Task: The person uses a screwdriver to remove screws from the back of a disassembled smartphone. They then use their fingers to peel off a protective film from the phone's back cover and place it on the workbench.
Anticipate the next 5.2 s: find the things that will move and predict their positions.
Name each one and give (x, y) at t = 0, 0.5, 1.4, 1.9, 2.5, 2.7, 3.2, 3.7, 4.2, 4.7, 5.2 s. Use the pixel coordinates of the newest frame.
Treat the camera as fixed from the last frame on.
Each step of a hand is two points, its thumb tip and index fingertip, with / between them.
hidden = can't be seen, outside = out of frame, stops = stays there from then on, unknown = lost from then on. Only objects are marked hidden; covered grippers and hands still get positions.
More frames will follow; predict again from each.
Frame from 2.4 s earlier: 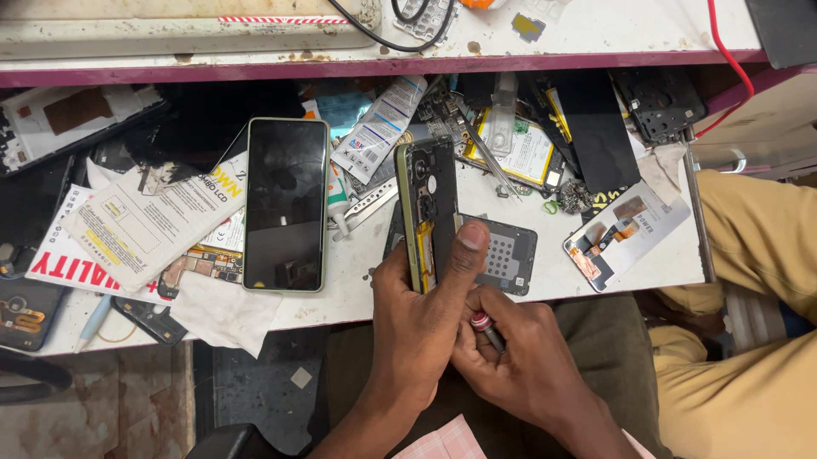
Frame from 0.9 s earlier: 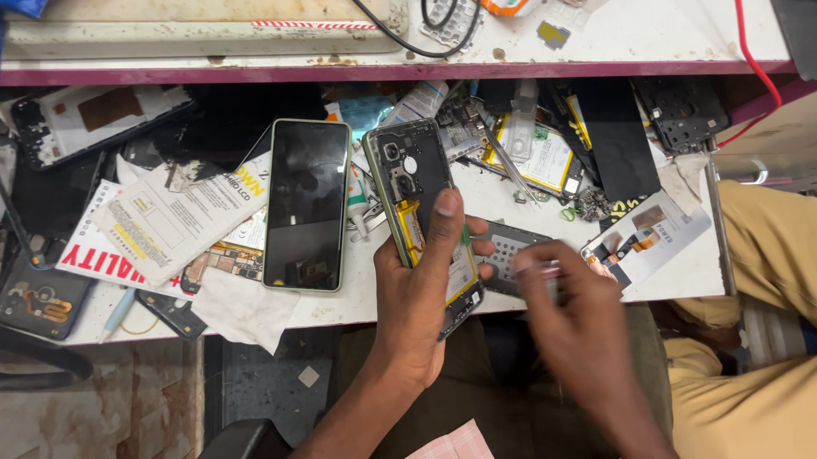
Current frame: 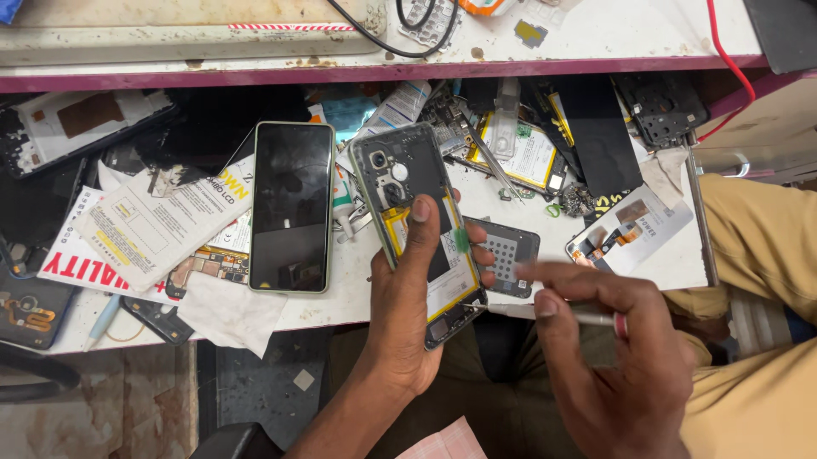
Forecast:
green smartphone with exposed battery: (419, 232) (417, 235) (416, 231) (418, 229) (416, 229) (416, 230) (423, 230) (418, 232) (414, 230) (452, 249) (448, 244)
silver screwdriver with red cap: (555, 315) (543, 295) (551, 299) (565, 326) (554, 306) (556, 301) (569, 300) (561, 308) (575, 300) (563, 261) (561, 261)
left hand: (420, 206)/(458, 205) (425, 209)/(455, 210) (434, 207)/(455, 210) (432, 212)/(460, 202) (439, 211)/(459, 201) (433, 211)/(456, 203) (436, 206)/(464, 202) (431, 206)/(455, 198) (428, 203)/(454, 201) (443, 215)/(483, 226) (438, 211)/(483, 235)
right hand: (547, 294)/(577, 290) (537, 299)/(560, 293) (543, 309)/(576, 268) (541, 306)/(600, 318) (542, 312)/(570, 302) (539, 313)/(580, 286) (551, 303)/(581, 273) (554, 315)/(590, 288) (581, 299)/(611, 283) (557, 258)/(584, 243) (557, 259)/(583, 244)

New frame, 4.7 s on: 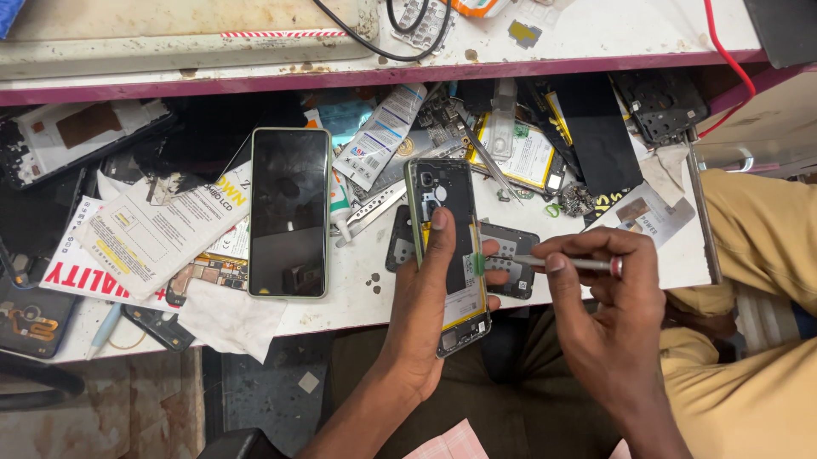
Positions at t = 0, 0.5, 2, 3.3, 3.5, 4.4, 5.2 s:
green smartphone with exposed battery: (447, 252) (443, 247) (431, 244) (430, 245) (430, 246) (429, 248) (422, 244)
silver screwdriver with red cap: (559, 263) (557, 263) (535, 341) (552, 341) (552, 339) (561, 343) (546, 307)
left hand: (435, 219)/(479, 228) (431, 214)/(479, 237) (423, 216)/(467, 221) (416, 215)/(464, 218) (425, 221)/(466, 225) (423, 224)/(464, 226) (410, 211)/(454, 215)
right hand: (554, 260)/(580, 244) (553, 261)/(580, 245) (523, 343)/(549, 343) (538, 319)/(570, 336) (541, 309)/(569, 338) (552, 314)/(578, 349) (546, 314)/(563, 275)

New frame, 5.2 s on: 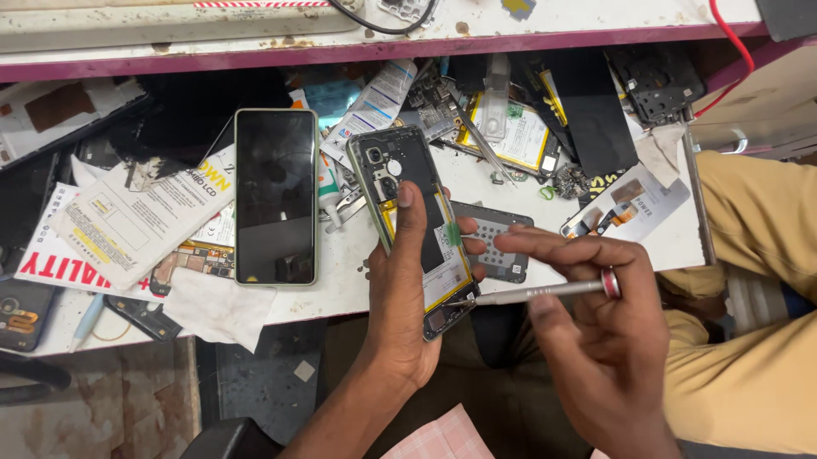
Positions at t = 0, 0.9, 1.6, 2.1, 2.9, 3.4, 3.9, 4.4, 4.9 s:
green smartphone with exposed battery: (414, 229) (411, 228) (442, 234) (433, 229) (433, 230) (425, 234) (422, 229) (422, 227) (414, 228)
silver screwdriver with red cap: (543, 293) (565, 289) (565, 242) (593, 253) (555, 332) (545, 328) (555, 309) (560, 324) (551, 313)
left hand: (401, 194)/(447, 200) (396, 192)/(451, 202) (431, 201)/(476, 219) (423, 195)/(463, 208) (401, 192)/(471, 197) (422, 198)/(461, 215) (415, 196)/(459, 201) (412, 196)/(461, 199) (401, 193)/(449, 194)
right hand: (543, 300)/(560, 259) (570, 296)/(594, 270) (569, 243)/(585, 222) (603, 257)/(629, 239) (557, 314)/(589, 309) (523, 338)/(547, 318) (561, 306)/(580, 276) (560, 313)/(588, 303) (542, 314)/(571, 275)

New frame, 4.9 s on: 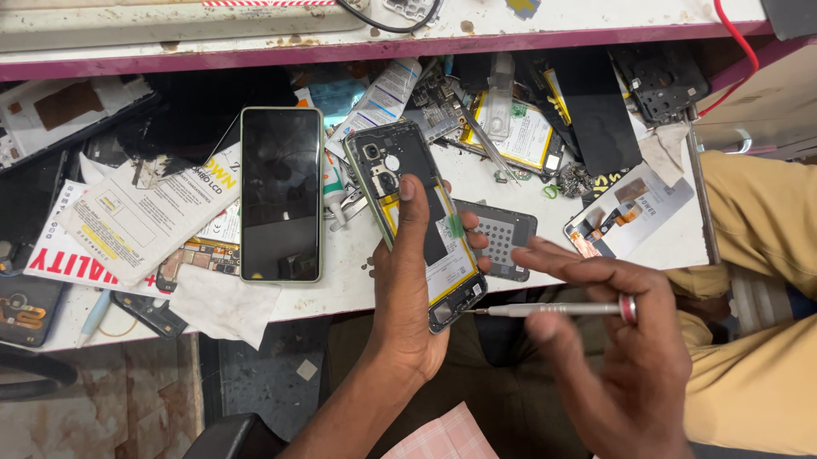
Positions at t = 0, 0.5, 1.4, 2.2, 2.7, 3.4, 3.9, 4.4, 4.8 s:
green smartphone with exposed battery: (416, 224) (414, 225) (439, 232) (444, 227) (442, 227) (433, 227) (431, 228) stops
silver screwdriver with red cap: (554, 310) (552, 315) (613, 265) (598, 258) (542, 328) (538, 322) (540, 324) (540, 323) (555, 324)
left hand: (403, 189)/(452, 190) (401, 188)/(452, 191) (427, 192)/(476, 211) (432, 196)/(474, 206) (412, 193)/(477, 200) (398, 195)/(467, 203) (392, 194)/(463, 202) stops
right hand: (545, 311)/(574, 271) (561, 324)/(579, 288) (608, 257)/(645, 231) (595, 254)/(631, 232) (541, 323)/(568, 304) (527, 308)/(556, 293) (530, 325)/(559, 293) (537, 337)/(566, 299) (552, 323)/(585, 298)

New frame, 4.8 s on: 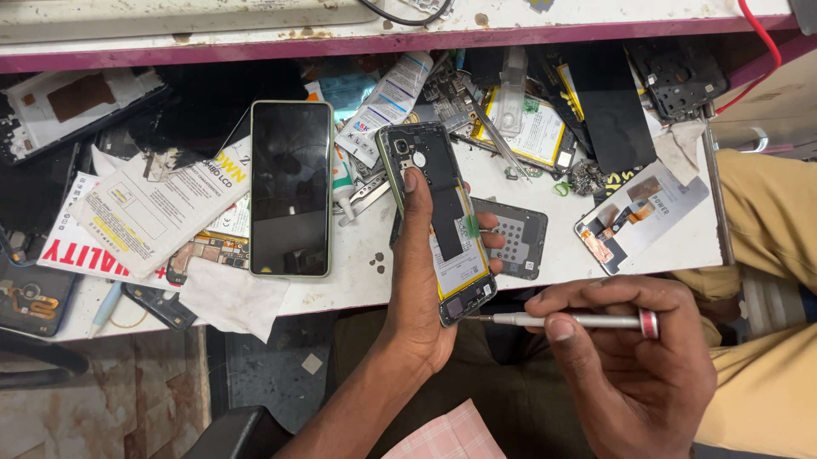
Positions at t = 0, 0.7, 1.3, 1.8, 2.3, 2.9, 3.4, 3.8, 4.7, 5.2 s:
green smartphone with exposed battery: (435, 222) (436, 224) (442, 225) (441, 225) (445, 227) (446, 229) (441, 227) (468, 226) (523, 254) (433, 352)
silver screwdriver with red cap: (566, 320) (555, 317) (549, 325) (544, 306) (550, 307) (556, 311) (554, 321) (621, 305) (591, 303) (573, 302)
left hand: (404, 182)/(469, 195) (406, 182)/(470, 195) (410, 188)/(478, 203) (400, 188)/(471, 199) (407, 187)/(475, 204) (408, 189)/(480, 205) (402, 186)/(474, 202) (392, 184)/(512, 193) (423, 214)/(481, 234) (436, 216)/(498, 220)
right hand: (563, 319)/(597, 294) (556, 316)/(585, 289) (534, 313)/(581, 306) (523, 319)/(555, 286) (538, 305)/(565, 263) (557, 311)/(577, 279) (564, 312)/(581, 289) (572, 280)/(570, 281) (553, 293)/(554, 264) (541, 310)/(508, 262)

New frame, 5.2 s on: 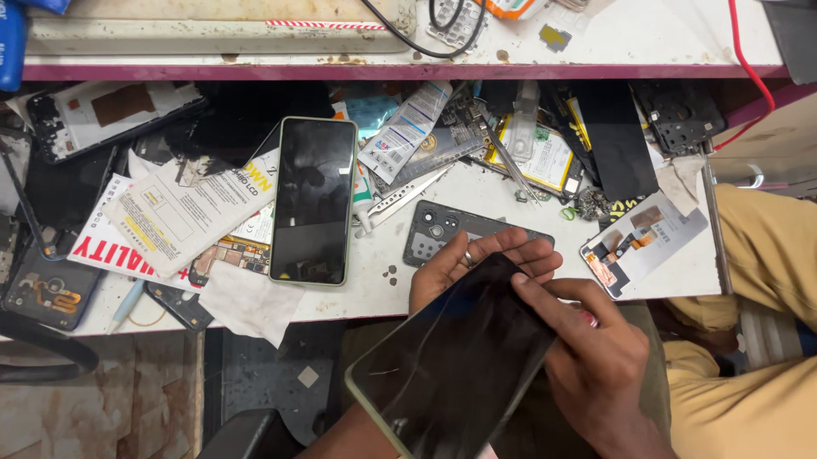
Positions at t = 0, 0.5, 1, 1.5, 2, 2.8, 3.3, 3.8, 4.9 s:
green smartphone with exposed battery: (453, 361) (648, 198) (613, 225) (469, 311) (472, 318) (626, 196) (648, 197) (618, 203) (481, 255)
silver screwdriver with red cap: (590, 319) hidden hidden hidden hidden (612, 384) (620, 366) (618, 336) (716, 268)
left hand: (459, 232)/(519, 238) (429, 204)/(515, 224) (436, 205)/(518, 222) (456, 228)/(511, 237) (461, 226)/(514, 239) (532, 279)/(532, 256) (539, 292)/(539, 279) (530, 302)/(519, 286) (490, 214)/(506, 216)
right hand: (557, 326)/(529, 278) (591, 267)/(581, 273) (594, 277)/(588, 268) (547, 319)/(525, 276) (548, 323)/(531, 277) (614, 275)/(582, 289) (608, 300)/(585, 316) (586, 303)/(570, 318) (689, 237)/(690, 242)

